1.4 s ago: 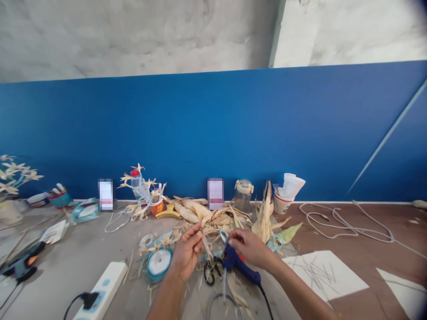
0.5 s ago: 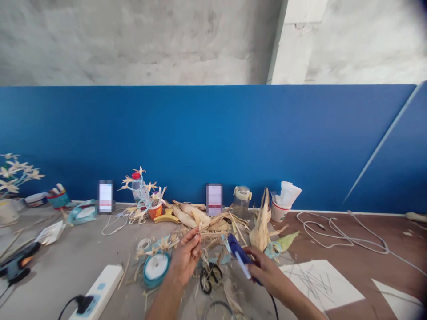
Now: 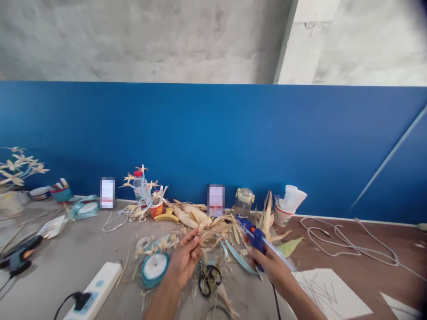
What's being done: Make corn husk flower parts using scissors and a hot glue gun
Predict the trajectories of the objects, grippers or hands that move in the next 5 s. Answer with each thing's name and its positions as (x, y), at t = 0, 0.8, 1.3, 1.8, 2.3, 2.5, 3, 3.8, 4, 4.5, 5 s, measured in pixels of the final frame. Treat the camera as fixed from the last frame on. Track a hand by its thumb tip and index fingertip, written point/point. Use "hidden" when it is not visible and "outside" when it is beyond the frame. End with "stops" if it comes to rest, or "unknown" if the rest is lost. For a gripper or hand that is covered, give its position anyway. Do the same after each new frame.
blue hot glue gun: (255, 238) (232, 244) (235, 240) (236, 239) (236, 241) (235, 243) (228, 253) stops
right hand: (246, 249)/(242, 242) (223, 254)/(226, 257) (227, 247)/(231, 252) (229, 247)/(231, 253) (228, 249)/(231, 255) (226, 252)/(226, 252) (222, 261)/(224, 263) (221, 259)/(224, 265) (221, 260)/(222, 264) (220, 260)/(221, 261) (220, 261)/(226, 267)

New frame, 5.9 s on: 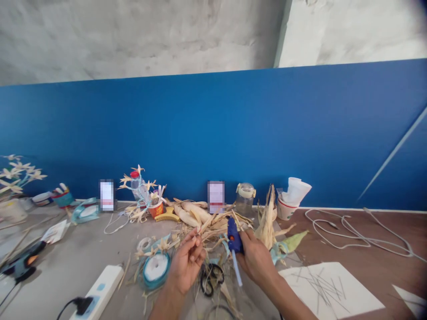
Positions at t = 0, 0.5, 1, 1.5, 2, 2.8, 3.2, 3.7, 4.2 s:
blue hot glue gun: (234, 238) (231, 246) (239, 249) (249, 254) stops
small corn husk flower piece: (198, 231) (201, 231) (205, 231) (206, 235) (208, 236) (206, 234) (210, 235) stops
left hand: (198, 239)/(197, 231) (199, 239)/(200, 232) (204, 243)/(203, 238) (206, 243)/(206, 241) (208, 244)/(207, 244) (207, 241)/(204, 240) (210, 243)/(207, 241) (212, 246)/(212, 243) (212, 246)/(211, 242)
right hand: (241, 248)/(237, 240) (237, 249)/(233, 241) (209, 233)/(207, 232) (209, 236)/(208, 236) (209, 236)/(210, 241) (212, 235)/(208, 234) (213, 231)/(213, 231) (214, 233)/(217, 238) (214, 232)/(216, 239)

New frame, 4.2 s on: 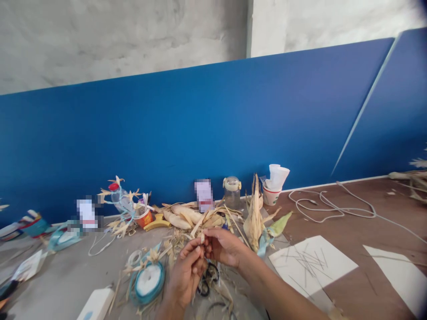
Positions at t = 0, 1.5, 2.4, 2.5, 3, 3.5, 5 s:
small corn husk flower piece: (202, 237) (197, 240) (195, 241) (195, 241) (195, 239) (192, 234) (180, 232)
left hand: (201, 248)/(201, 243) (200, 245)/(199, 247) (201, 243)/(199, 246) (200, 243)/(198, 246) (197, 243)/(196, 245) (191, 242)/(190, 237) (181, 238)/(181, 235)
right hand: (203, 232)/(205, 240) (198, 243)/(201, 243) (195, 241)/(203, 244) (196, 241)/(203, 243) (194, 242)/(199, 244) (205, 232)/(205, 233) (206, 226)/(204, 224)

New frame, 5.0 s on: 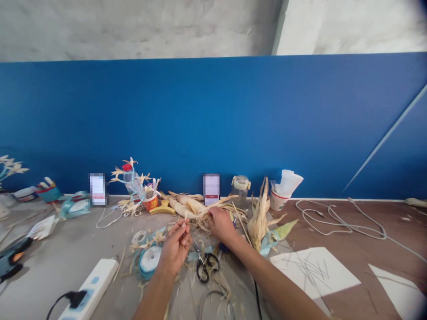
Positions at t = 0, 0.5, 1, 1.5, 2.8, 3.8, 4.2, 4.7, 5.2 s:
small corn husk flower piece: (186, 219) (192, 222) (193, 224) (189, 223) hidden hidden hidden hidden hidden
long pale corn husk leaf: hidden hidden hidden hidden (200, 217) (201, 220) (221, 207) (225, 204) (225, 205)
left hand: (188, 225)/(187, 222) (194, 228)/(192, 226) (196, 229)/(194, 228) (192, 226)/(190, 230) unknown
right hand: (210, 219)/(208, 216) (202, 240)/(205, 240) (212, 223)/(211, 221) (204, 224)/(200, 222) (205, 239)/(201, 236) (212, 222)/(212, 235) (230, 212)/(231, 225) (234, 210)/(237, 225) (232, 212)/(236, 226)

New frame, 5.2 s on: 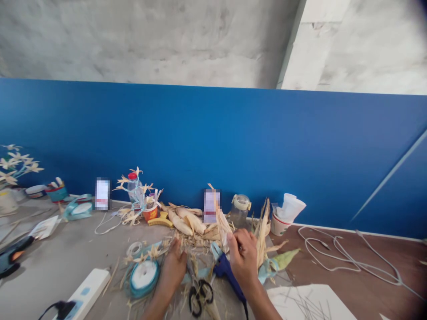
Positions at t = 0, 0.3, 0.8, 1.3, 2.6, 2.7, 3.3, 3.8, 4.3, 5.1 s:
long pale corn husk leaf: (223, 226) (220, 227) (207, 230) (206, 230) (201, 242) (201, 241) (200, 238) (200, 239) (199, 239) (201, 225)
right hand: (230, 234)/(233, 251) (228, 237)/(230, 254) (219, 244)/(221, 260) (217, 242)/(219, 258) (211, 237)/(210, 242) (214, 235)/(213, 240) (187, 260)/(185, 256) (188, 271)/(179, 255) (201, 257)/(201, 252) (208, 248)/(203, 248)

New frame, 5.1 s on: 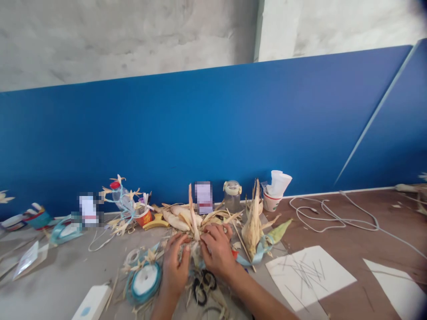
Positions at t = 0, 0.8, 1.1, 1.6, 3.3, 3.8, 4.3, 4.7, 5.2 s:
long pale corn husk leaf: (194, 220) (177, 238) (177, 239) (177, 243) (182, 241) (180, 244) (177, 239) (182, 237) (180, 236)
short corn husk piece: hidden hidden hidden hidden hidden (218, 226) (200, 232) stops
left hand: (187, 247)/(187, 235) (183, 240)/(184, 235) (183, 240)/(183, 238) (177, 241)/(173, 237) (190, 250)/(191, 263) (183, 244)/(183, 243) (183, 242)/(184, 240) (191, 244)/(192, 240) (190, 243)/(193, 246)
right hand: (204, 241)/(200, 241) (196, 260)/(195, 242) (197, 254)/(189, 251) (217, 218)/(216, 228) unknown

